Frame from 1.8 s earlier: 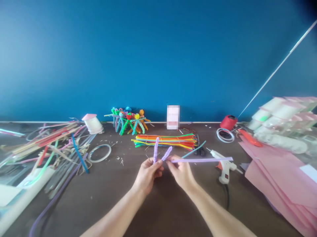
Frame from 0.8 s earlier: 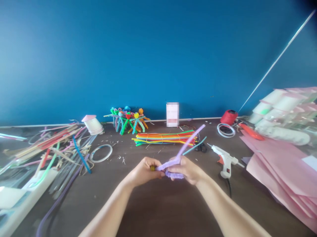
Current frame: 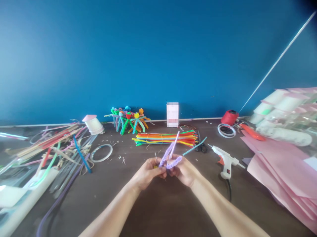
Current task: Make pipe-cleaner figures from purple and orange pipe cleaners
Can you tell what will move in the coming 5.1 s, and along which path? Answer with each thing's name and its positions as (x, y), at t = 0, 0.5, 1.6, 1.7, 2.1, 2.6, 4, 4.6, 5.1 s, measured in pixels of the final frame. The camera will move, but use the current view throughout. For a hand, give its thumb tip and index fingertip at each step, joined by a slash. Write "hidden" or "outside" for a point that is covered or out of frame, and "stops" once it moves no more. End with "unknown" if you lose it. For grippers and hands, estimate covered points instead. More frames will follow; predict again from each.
purple pipe-cleaner figure with yellow head: (165, 163) (160, 156) (160, 156) (160, 156) (162, 158) stops
left hand: (166, 168)/(166, 169) (162, 157)/(161, 160) (162, 158)/(161, 158) (162, 159)/(162, 159) (164, 166)/(164, 167) (164, 165)/(165, 164) (164, 164)/(162, 159) (165, 167)/(162, 163) (165, 166)/(163, 165)
right hand: (167, 162)/(168, 162) (166, 159)/(163, 159) (168, 162)/(163, 163) (167, 162)/(165, 165) (167, 162)/(168, 164) (169, 160)/(172, 168) (167, 156)/(166, 156) (166, 159)/(168, 159) (167, 159)/(167, 160)

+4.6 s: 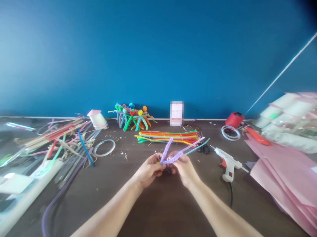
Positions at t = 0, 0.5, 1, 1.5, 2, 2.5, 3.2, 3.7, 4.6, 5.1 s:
purple pipe-cleaner figure with yellow head: (165, 159) (166, 158) (162, 154) (163, 156) (168, 163) (167, 162) (165, 156) (166, 156) (164, 156) (169, 167)
left hand: (167, 166)/(164, 161) (167, 164)/(165, 164) (165, 158)/(162, 158) (163, 162)/(163, 162) (164, 166)/(166, 166) (167, 168)/(164, 166) (167, 161)/(164, 161) (165, 158)/(168, 161) (160, 162)/(163, 159) (167, 171)/(167, 170)
right hand: (169, 158)/(170, 158) (169, 158)/(169, 159) (169, 159)/(165, 160) (170, 161)/(168, 163) (169, 164)/(167, 167) (170, 162)/(171, 160) (167, 159)/(168, 162) (168, 156)/(169, 163) (170, 161)/(166, 159) (171, 167)/(171, 164)

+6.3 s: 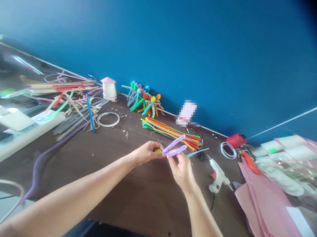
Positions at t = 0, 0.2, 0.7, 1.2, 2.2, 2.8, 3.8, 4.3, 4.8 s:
purple pipe-cleaner figure with yellow head: (168, 151) (168, 150) (167, 151) (167, 149) (168, 149) (169, 161) (165, 149) (168, 150) (170, 157)
left hand: (168, 156)/(165, 156) (168, 156)/(165, 155) (164, 156)/(166, 151) (166, 153)/(167, 152) (160, 153)/(165, 153) (166, 166)/(165, 163) (161, 151)/(161, 151) (161, 154)/(164, 154) (165, 158)/(167, 156)
right hand: (169, 156)/(167, 155) (169, 153)/(168, 154) (168, 154)/(166, 159) (169, 153)/(167, 160) (170, 158)/(165, 156) (168, 158)/(169, 161) (166, 158)/(163, 157) (172, 155)/(168, 155) (168, 156)/(168, 162)

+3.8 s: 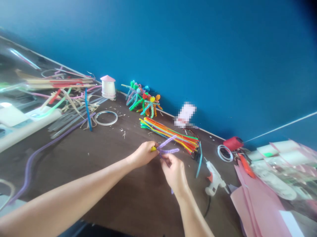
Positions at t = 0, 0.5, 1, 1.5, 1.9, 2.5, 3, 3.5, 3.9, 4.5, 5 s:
purple pipe-cleaner figure with yellow head: (163, 149) (165, 151) (168, 158) (167, 156) (165, 150) (161, 152) (163, 147) (161, 148) (163, 151) (159, 149) (159, 150)
left hand: (158, 151)/(159, 151) (158, 155)/(162, 155) (163, 159)/(164, 157) (166, 158)/(164, 157) (164, 152)/(162, 151) (163, 151)/(163, 149) (164, 151)/(166, 148) (161, 145)/(160, 148) (164, 148)/(164, 151) (161, 145)/(159, 147) (162, 145)/(159, 148)
right hand: (163, 159)/(161, 158) (169, 156)/(165, 156) (166, 157)/(165, 163) (163, 160)/(161, 165) (166, 157)/(165, 154) (166, 159)/(162, 157) (160, 154)/(159, 154) (180, 152)/(178, 148) (172, 154)/(168, 152) (172, 155)/(171, 151) (172, 154)/(170, 153)

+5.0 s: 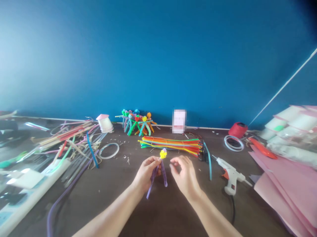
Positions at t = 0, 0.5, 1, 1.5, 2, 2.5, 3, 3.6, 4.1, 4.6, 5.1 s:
purple pipe-cleaner figure with yellow head: (160, 165) (161, 165) (164, 173) (168, 176) (163, 162) (165, 161) (168, 161) (165, 159) (167, 164) (168, 164) (168, 175)
left hand: (161, 159)/(160, 162) (162, 160)/(160, 163) (166, 168)/(165, 171) (168, 177)/(165, 176) (163, 161)/(160, 164) (163, 157)/(166, 157) (168, 161)/(171, 158) (164, 157)/(164, 160) (164, 160)/(166, 164) (165, 161)/(165, 162) (166, 173)/(167, 174)
right hand: (174, 165)/(172, 164) (173, 164)/(171, 167) (167, 166)/(166, 170) (167, 164)/(167, 163) (168, 162)/(171, 166) (169, 156)/(169, 156) (172, 159)/(171, 158) (166, 165)/(167, 163) (168, 167)/(160, 173) (168, 168)/(169, 169) (171, 170)/(172, 170)

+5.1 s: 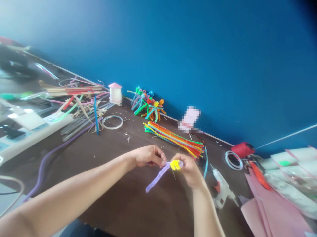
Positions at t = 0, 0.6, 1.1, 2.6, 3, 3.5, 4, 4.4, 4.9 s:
purple pipe-cleaner figure with yellow head: (167, 167) (164, 183) (158, 174) (168, 153) (167, 150) (169, 157) (168, 164) (162, 175) (174, 147)
left hand: (167, 165)/(166, 166) (161, 178)/(164, 181) (164, 165)/(162, 164) (167, 152)/(165, 155) (166, 147)/(165, 151) (167, 153)/(168, 155) (165, 161)/(164, 163) (161, 170)/(162, 173) (156, 129)/(158, 131)
right hand: (172, 163)/(172, 164) (172, 167)/(169, 169) (165, 153)/(164, 157) (166, 175)/(162, 164) (174, 164)/(170, 165) (161, 161)/(160, 162) (171, 165)/(171, 166) (164, 171)/(166, 177) (177, 148)/(176, 151)

